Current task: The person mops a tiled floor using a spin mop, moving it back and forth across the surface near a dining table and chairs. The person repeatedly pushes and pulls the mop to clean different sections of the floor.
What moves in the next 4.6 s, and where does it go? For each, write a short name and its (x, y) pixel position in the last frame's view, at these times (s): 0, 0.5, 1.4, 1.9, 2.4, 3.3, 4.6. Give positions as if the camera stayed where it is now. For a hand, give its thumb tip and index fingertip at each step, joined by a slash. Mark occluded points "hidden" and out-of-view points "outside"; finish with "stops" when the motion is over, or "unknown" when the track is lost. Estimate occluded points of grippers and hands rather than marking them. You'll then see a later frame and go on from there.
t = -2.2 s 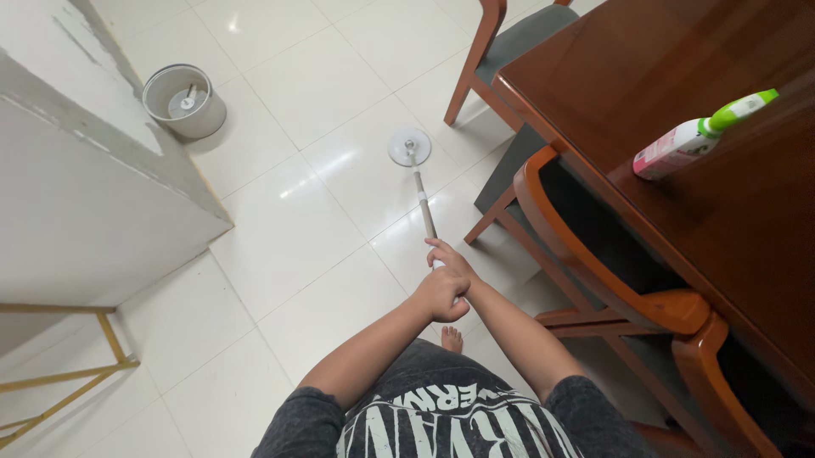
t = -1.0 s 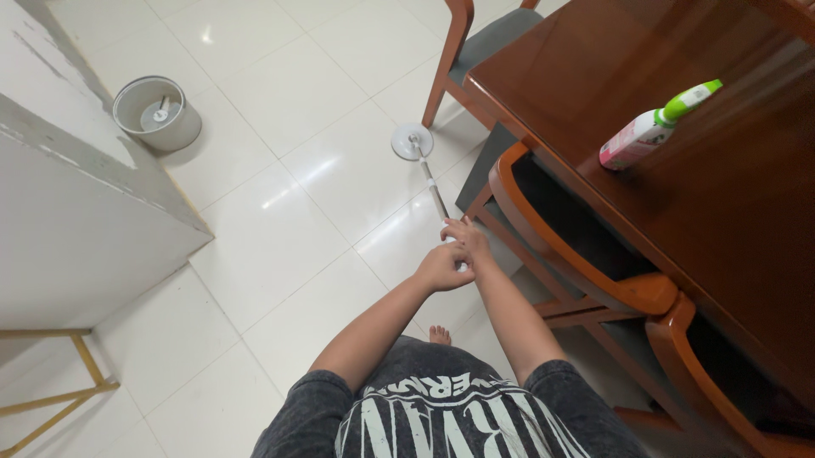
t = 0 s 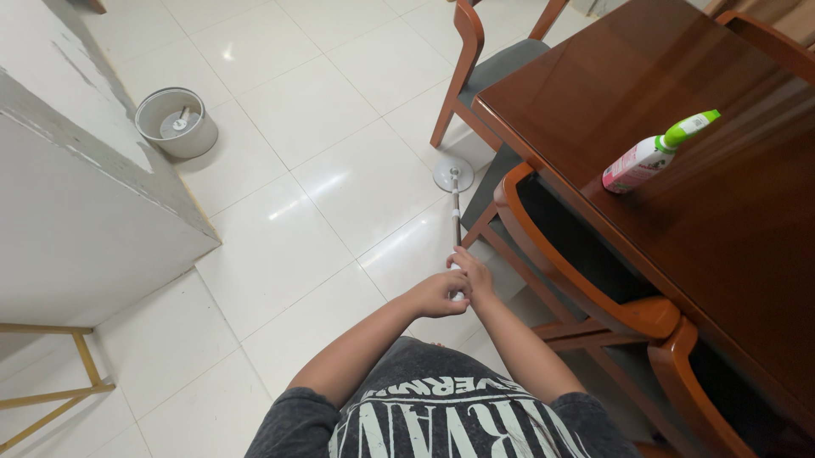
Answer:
spin mop with round white head: (457, 216) (449, 207) (440, 226) (376, 268) (260, 349) (330, 311) (305, 304)
left hand: (465, 304)/(465, 300) (446, 295)/(446, 291) (435, 313)/(434, 307) (357, 379)/(358, 375) outside (440, 416)/(430, 404) (398, 359)/(394, 344)
right hand: (456, 271)/(453, 270) (435, 267)/(431, 247) (421, 267)/(417, 272) (348, 324)/(351, 325) (277, 417)/(281, 407) (378, 339)/(366, 330) (370, 402)/(343, 384)

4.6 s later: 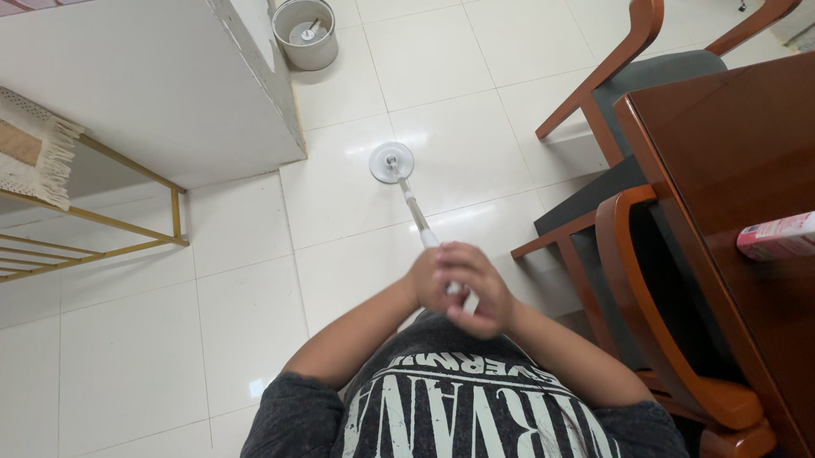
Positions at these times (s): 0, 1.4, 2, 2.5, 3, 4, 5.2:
spin mop with round white head: (414, 206) (428, 177) (429, 173) (416, 154) (457, 214) (424, 184) (423, 166)
left hand: (465, 295)/(465, 282) (476, 247)/(474, 243) (482, 255)/(483, 246) (458, 249)/(454, 244) (527, 324)/(519, 320) (447, 263)/(442, 261) (448, 248)/(443, 245)
right hand: (450, 306)/(437, 278) (457, 240)/(456, 241) (471, 247)/(467, 245) (446, 237)/(447, 236) (493, 339)/(489, 318) (413, 256)/(413, 259) (406, 235)/(406, 233)

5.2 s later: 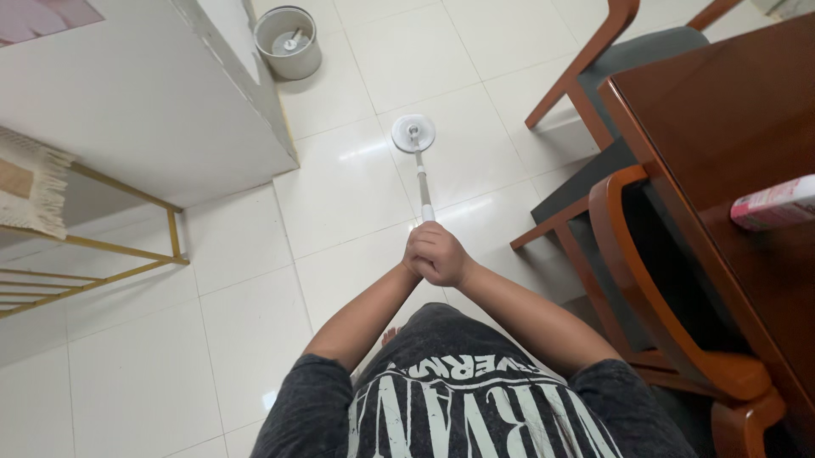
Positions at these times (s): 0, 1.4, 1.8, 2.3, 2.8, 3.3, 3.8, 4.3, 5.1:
spin mop with round white head: (423, 182) (439, 162) (430, 215) (408, 183) (397, 194) (354, 229) (399, 225) (411, 183) (358, 166)
left hand: (455, 259)/(450, 256) (449, 230)/(450, 226) (501, 303)/(495, 299) (463, 273)/(458, 268) (457, 284)/(455, 278) (446, 307)/(436, 300) (504, 309)/(492, 300) (490, 269)/(489, 259) (381, 216)/(377, 212)
right hand: (414, 259)/(415, 257) (466, 251)/(467, 225) (456, 249)/(450, 260) (421, 232)/(422, 238) (426, 249)/(421, 256) (411, 265)/(405, 275) (450, 266)/(449, 273) (466, 227)/(456, 229) (515, 266)/(507, 264)

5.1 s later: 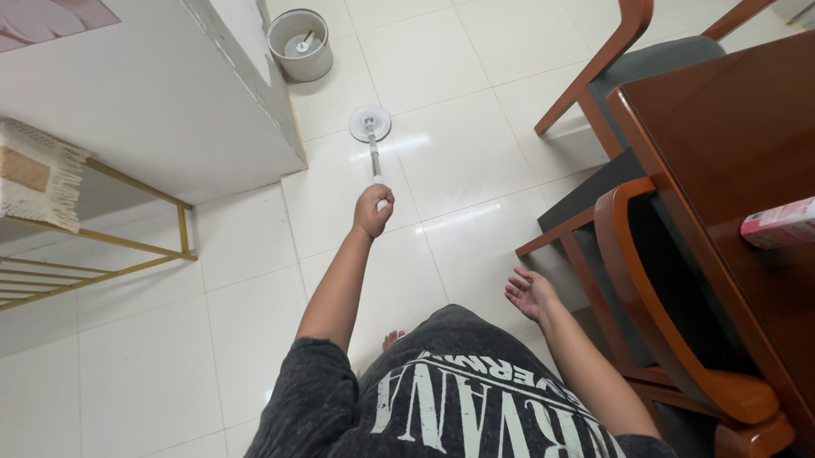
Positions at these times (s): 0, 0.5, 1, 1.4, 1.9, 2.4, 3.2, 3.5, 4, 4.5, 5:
spin mop with round white head: (374, 155) (381, 222) (374, 205) (375, 194) (380, 241) (394, 227) (352, 156) (312, 153) (296, 151) (283, 95) (256, 32)
left hand: (392, 206)/(388, 202) (406, 314)/(405, 303) (431, 286)/(422, 278) (436, 285)/(433, 275) (491, 315)/(480, 315) (480, 324)/(469, 317) (409, 246)/(398, 241) (357, 246)/(350, 244) (334, 237)/(328, 240) (288, 165)/(279, 178) (254, 103)/(263, 110)
right hand: (521, 270)/(513, 268) (422, 312)/(412, 267) (396, 289)/(390, 289) (413, 291)/(405, 286) (471, 324)/(460, 321) (474, 379)/(458, 346) (379, 262)/(376, 253) (313, 267)/(313, 258) (280, 262)/(271, 256) (267, 181)/(257, 174) (273, 101)/(257, 53)

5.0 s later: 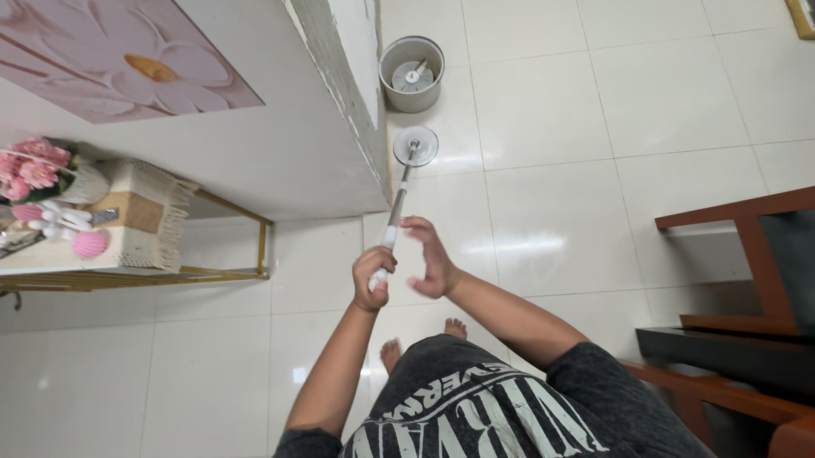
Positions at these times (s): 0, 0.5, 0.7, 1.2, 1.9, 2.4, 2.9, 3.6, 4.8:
spin mop with round white head: (401, 193) (402, 188) (401, 204) (434, 234) (501, 185) (526, 178) (530, 150) (480, 252) (476, 247)
left hand: (389, 279)/(391, 271) (417, 286)/(411, 272) (405, 305)/(402, 298) (391, 345)/(388, 336) (482, 287)/(492, 274) (517, 271)/(536, 224) (463, 232)/(466, 216) (437, 236)/(443, 229) (480, 315)/(467, 294)
right hand: (409, 279)/(405, 234) (401, 248)/(404, 240) (399, 264)/(402, 257) (405, 289)/(412, 286) (502, 261)/(480, 258) (532, 225)/(516, 231) (532, 204)/(527, 217) (502, 362)/(504, 386) (471, 339)/(466, 328)

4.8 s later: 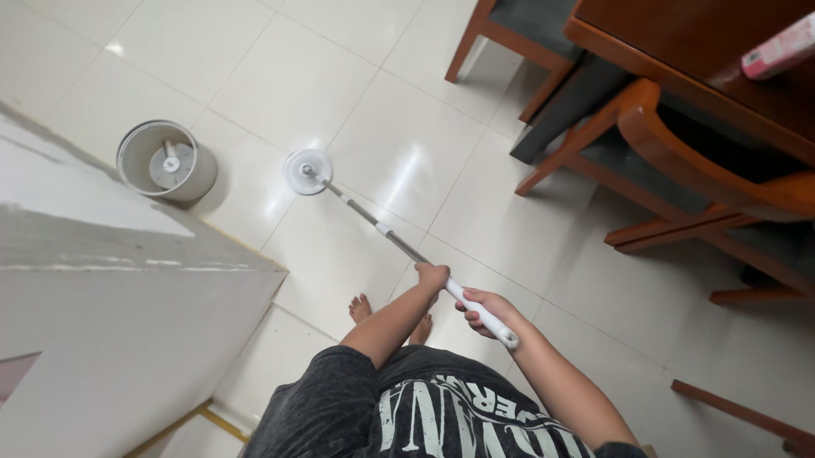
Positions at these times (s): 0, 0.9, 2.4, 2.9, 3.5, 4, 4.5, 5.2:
spin mop with round white head: (388, 234) (468, 178) (442, 327) (437, 414) (405, 356) (398, 367) (429, 401) (515, 429)
left hand: (446, 268)/(420, 266) (419, 252)/(420, 254) (401, 384)/(400, 377) (427, 433)/(425, 419) (416, 426)/(391, 394) (424, 426)/(401, 410) outside/(445, 448) outside/(490, 439)
right hand: (465, 290)/(453, 288) (508, 235)/(498, 233) (462, 416)/(455, 445) outside (449, 433)/outside outside outside outside

